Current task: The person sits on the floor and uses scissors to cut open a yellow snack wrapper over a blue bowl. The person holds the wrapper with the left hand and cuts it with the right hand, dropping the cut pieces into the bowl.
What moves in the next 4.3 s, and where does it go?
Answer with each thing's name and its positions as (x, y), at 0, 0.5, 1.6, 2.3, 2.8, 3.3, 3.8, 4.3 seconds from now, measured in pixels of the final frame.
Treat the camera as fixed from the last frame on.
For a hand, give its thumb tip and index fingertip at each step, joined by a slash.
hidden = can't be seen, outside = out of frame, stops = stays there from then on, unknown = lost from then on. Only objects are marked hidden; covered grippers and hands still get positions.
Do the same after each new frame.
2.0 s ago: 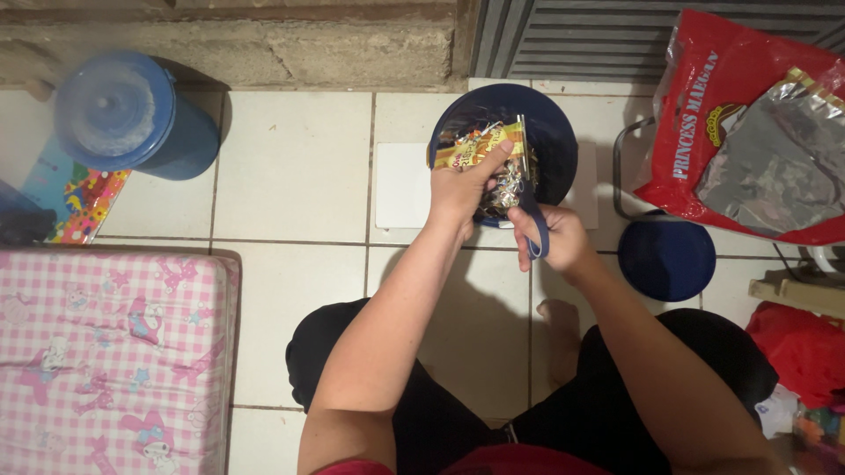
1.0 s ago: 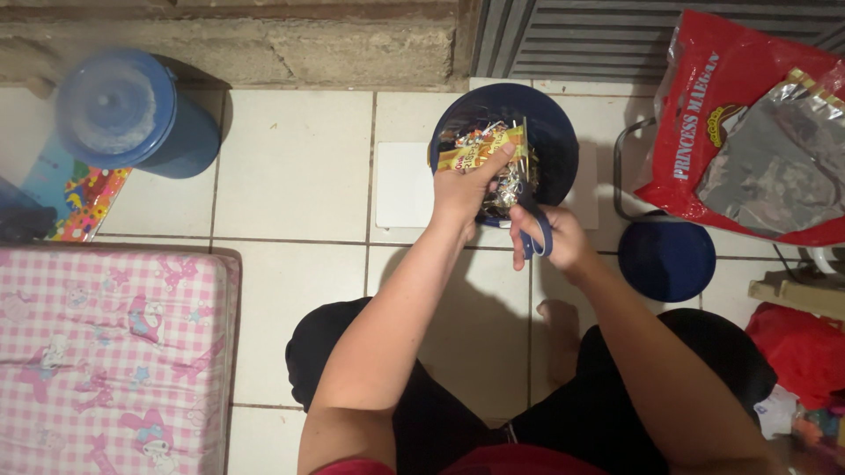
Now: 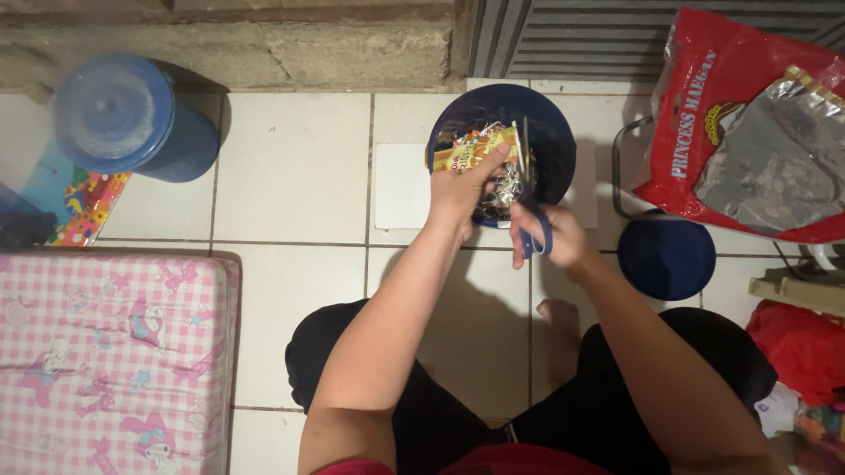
left hand: (505, 149)/(500, 150) (509, 152)/(500, 146) (489, 140)/(492, 152) (505, 149)/(504, 147) (508, 152)/(505, 154) stops

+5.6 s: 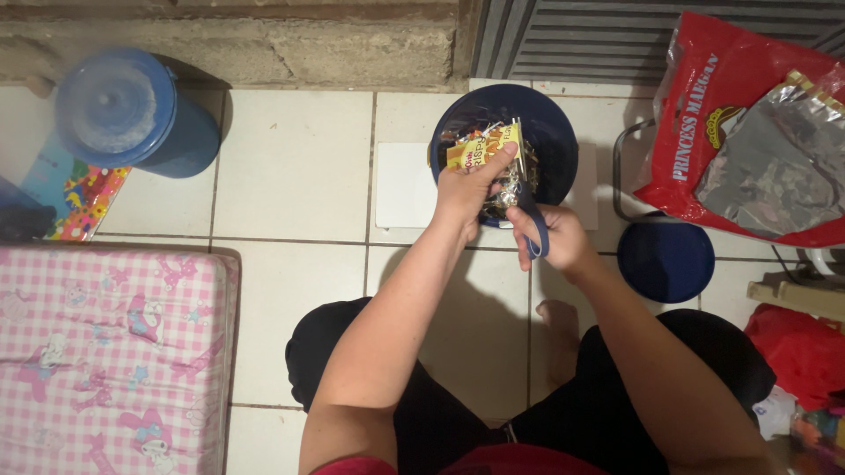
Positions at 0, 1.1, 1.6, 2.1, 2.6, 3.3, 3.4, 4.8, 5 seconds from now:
yellow snack wrapper: (483, 146) (512, 175) (480, 135) (491, 145) (492, 147) (488, 143) (487, 142) (484, 141) (488, 148)
blue-handled scissors: (527, 197) (589, 156) (526, 199) (534, 194) stops
left hand: (512, 151)/(505, 150) (527, 174)/(523, 175) (495, 136)/(491, 135) (506, 146)/(502, 147) (508, 148)/(505, 149) (505, 145)/(501, 146) (503, 143)/(499, 144) (504, 144)/(500, 146) (508, 150)/(504, 151)
right hand: (512, 212)/(517, 238) (556, 182)/(552, 185) (515, 219)/(511, 233) (520, 213)/(518, 229) (522, 206)/(522, 226) (516, 208)/(516, 234) (514, 211)/(519, 236) (510, 212)/(519, 239) (516, 207)/(520, 234)

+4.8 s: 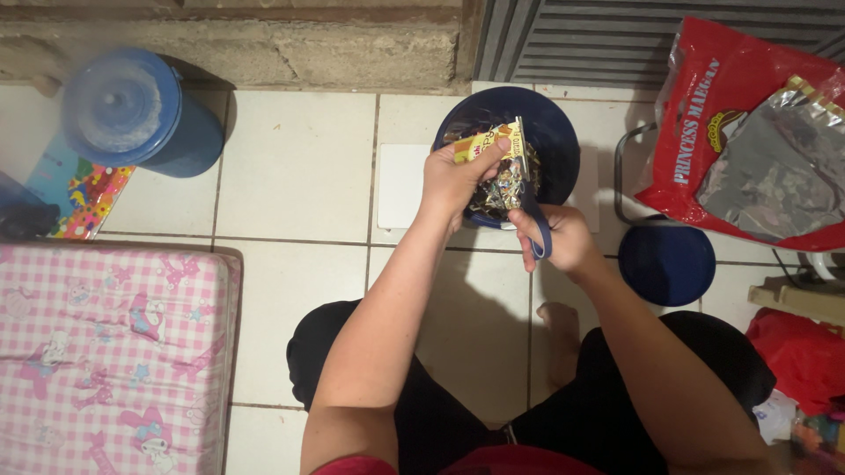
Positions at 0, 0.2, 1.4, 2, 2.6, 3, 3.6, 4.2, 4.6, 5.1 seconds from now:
right hand: (513, 213)/(522, 240) (519, 208)/(522, 234) (511, 215)/(520, 242) (515, 205)/(524, 234) (514, 213)/(518, 239) (515, 211)/(519, 238) (510, 215)/(512, 241) (514, 209)/(519, 238) (517, 203)/(523, 231) (525, 208)/(516, 221)

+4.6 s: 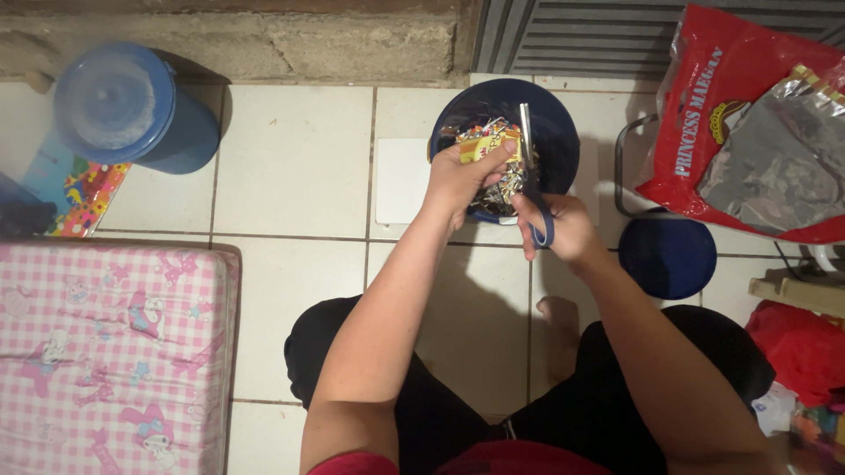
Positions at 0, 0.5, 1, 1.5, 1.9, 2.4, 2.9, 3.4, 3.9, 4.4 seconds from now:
yellow snack wrapper: (488, 148) (479, 137) (516, 161) (489, 135) (495, 141) (499, 147) (485, 136) (489, 139) (494, 146) (488, 139)
blue-handled scissors: (532, 183) (538, 187) (587, 161) (526, 197) (530, 193) (533, 186) (524, 195) (526, 192) (531, 185) (524, 193)
left hand: (512, 147)/(509, 150) (499, 138)/(506, 128) (528, 166)/(527, 162) (499, 134)/(495, 126) (508, 142)/(505, 136) (512, 149)/(508, 142) (497, 136)/(495, 133) (503, 140)/(501, 134) (510, 149)/(506, 143) (502, 141)/(500, 135)
right hand: (515, 199)/(522, 227) (523, 203)/(515, 217) (548, 180)/(550, 181) (521, 216)/(510, 234) (517, 211)/(515, 234) (521, 203)/(520, 228) (516, 212)/(513, 237) (513, 209)/(520, 237) (516, 201)/(524, 231) (516, 210)/(514, 234)

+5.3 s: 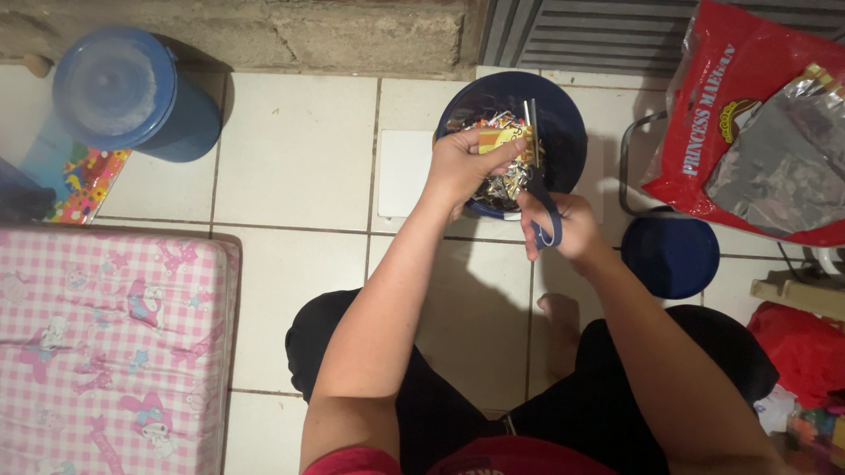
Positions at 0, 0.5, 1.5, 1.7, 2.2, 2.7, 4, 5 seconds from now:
yellow snack wrapper: (503, 141) (492, 131) (498, 133) (502, 141) (489, 125) (503, 130) stops
left hand: (522, 145)/(519, 141) (507, 131)/(504, 127) (516, 135)/(513, 134) (521, 142)/(519, 139) (491, 125)/(498, 120) (511, 136)/(510, 129) (519, 142)/(519, 135) (520, 142)/(518, 134)

